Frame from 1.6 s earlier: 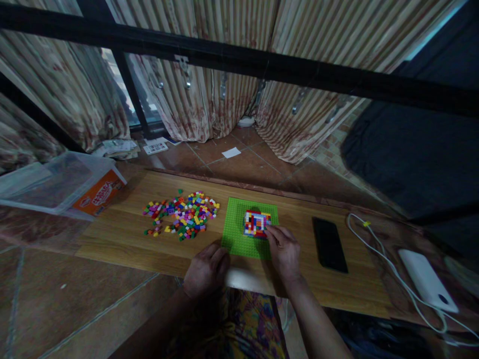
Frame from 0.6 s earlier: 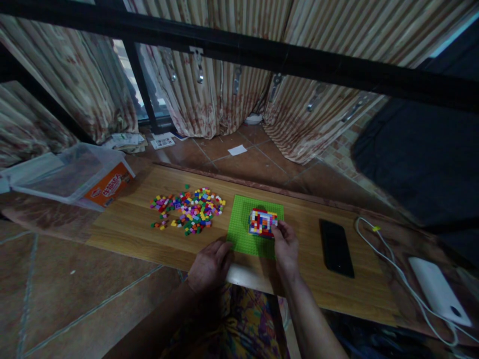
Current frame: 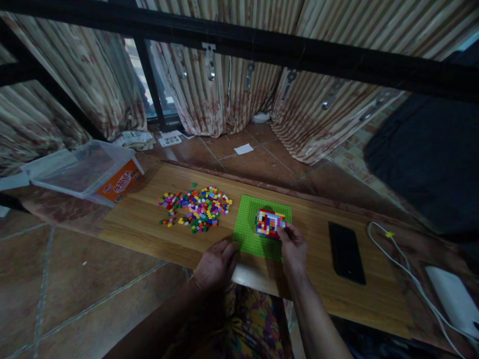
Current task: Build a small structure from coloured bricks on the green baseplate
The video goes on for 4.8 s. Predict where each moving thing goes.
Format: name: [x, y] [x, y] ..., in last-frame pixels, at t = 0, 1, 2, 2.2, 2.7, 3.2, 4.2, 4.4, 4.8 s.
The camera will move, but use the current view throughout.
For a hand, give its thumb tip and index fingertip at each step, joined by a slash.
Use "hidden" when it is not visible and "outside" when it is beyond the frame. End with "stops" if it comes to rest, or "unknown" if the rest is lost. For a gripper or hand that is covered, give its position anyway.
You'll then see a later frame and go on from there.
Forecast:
small purple brick: hidden hidden hidden [214, 222] [213, 223] [293, 233] [283, 228] stops
left hand: [236, 255]/[239, 249] [236, 256]/[239, 252] [234, 260]/[238, 259] [234, 261]/[236, 261] [233, 259]/[237, 257] [236, 254]/[239, 253] stops
right hand: [280, 226]/[282, 223] [284, 236]/[282, 231] [217, 226]/[218, 225] [214, 224]/[215, 224] [212, 225]/[212, 226] [295, 237]/[293, 231] [286, 232]/[280, 230] stops

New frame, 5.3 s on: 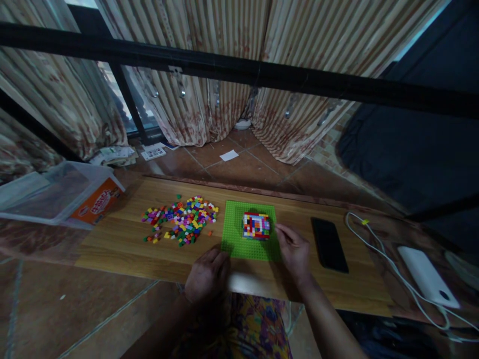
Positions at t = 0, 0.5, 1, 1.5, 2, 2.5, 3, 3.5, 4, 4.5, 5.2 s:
small blue brick: hidden hidden hidden [200, 235] [217, 243] [273, 235] [269, 232] [268, 233] [266, 233] [265, 231] [262, 223]
right hand: [278, 230]/[273, 227] [217, 242]/[211, 239] [201, 236]/[194, 237] [200, 238]/[198, 237] [217, 246]/[219, 246] [276, 236]/[274, 234] [270, 230]/[270, 231] [271, 232]/[270, 233] [269, 230]/[270, 232] [266, 227]/[268, 233] [262, 222]/[263, 224]

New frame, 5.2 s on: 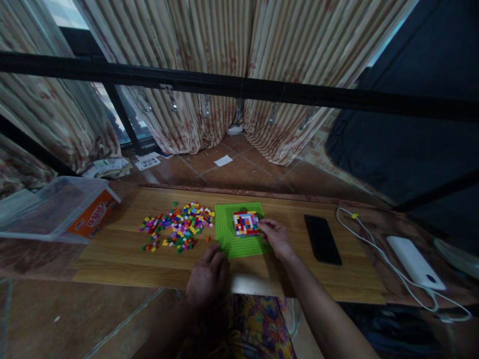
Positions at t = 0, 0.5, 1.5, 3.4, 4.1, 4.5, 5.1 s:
small salmon-pink brick: hidden hidden hidden [207, 237] [259, 238] stops
right hand: [257, 223]/[258, 225] [259, 223]/[259, 225] [228, 243]/[235, 221] [208, 241]/[203, 236] [260, 241]/[260, 238] [259, 239]/[259, 238] [260, 240]/[255, 238]

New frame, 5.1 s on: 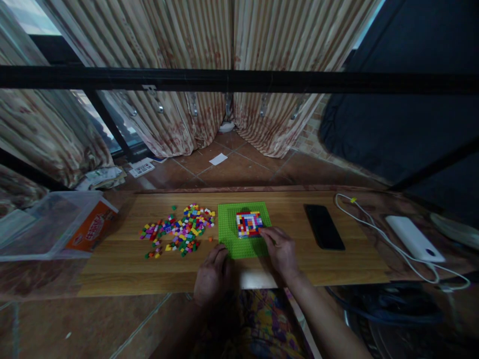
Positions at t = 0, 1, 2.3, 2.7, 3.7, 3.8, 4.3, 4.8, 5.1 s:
small yellow brick: hidden hidden hidden hidden hidden hidden [192, 234] [191, 237] [249, 245]
left hand: [227, 260]/[230, 253] [227, 264]/[231, 255] [226, 267]/[232, 261] [228, 270]/[233, 264] [225, 269]/[228, 262] [225, 270]/[229, 262] [226, 269]/[232, 263] [224, 269]/[232, 261] [227, 263]/[232, 254]
right hand: [262, 234]/[257, 233] [271, 258]/[270, 249] [199, 237]/[195, 235] [206, 236]/[202, 235] [191, 238]/[187, 233] [192, 239]/[186, 234] [193, 238]/[192, 236] [198, 240]/[194, 240] [252, 249]/[247, 246]

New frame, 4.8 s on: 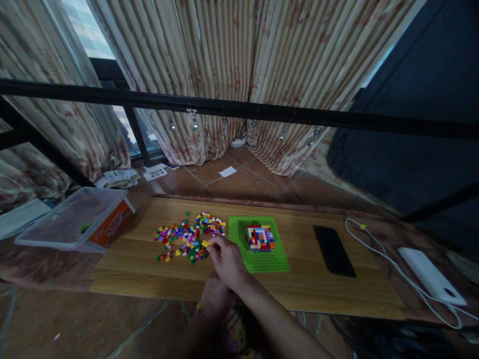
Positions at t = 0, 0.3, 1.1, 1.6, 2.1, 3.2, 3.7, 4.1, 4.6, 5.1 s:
small yellow brick: [205, 243] [260, 259] [267, 275] [265, 243] [262, 243] [262, 244] [262, 244] [262, 244] hidden hidden
left hand: [232, 281]/[240, 274] [236, 275]/[242, 266] [265, 276]/[269, 276] [252, 258]/[255, 246] [255, 259]/[260, 242] [251, 261]/[260, 244] [252, 266]/[249, 239] [230, 284]/[232, 265] [144, 272]/[143, 262] [138, 249]/[140, 242]
right hand: [211, 247]/[207, 246] [264, 263]/[258, 259] [274, 278]/[264, 277] [272, 244]/[267, 246] [270, 241]/[265, 246] [270, 239]/[268, 235] [275, 248]/[270, 245] [280, 255]/[279, 248] [211, 264]/[205, 260] [213, 251]/[207, 249]

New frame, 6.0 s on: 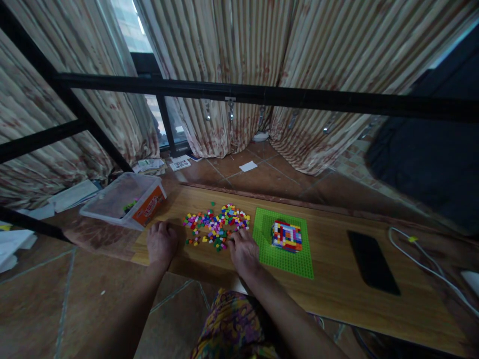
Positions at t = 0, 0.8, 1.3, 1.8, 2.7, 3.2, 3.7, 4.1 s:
small dark green brick: hidden [224, 236] [263, 257] [296, 247] [296, 246] [295, 245] [296, 246] hidden
right hand: [230, 241]/[230, 242] [225, 242]/[223, 245] [267, 259]/[259, 259] [300, 248]/[292, 243] [298, 248]/[293, 248] [298, 249]/[291, 251] [297, 246]/[294, 246] [290, 260]/[285, 257]

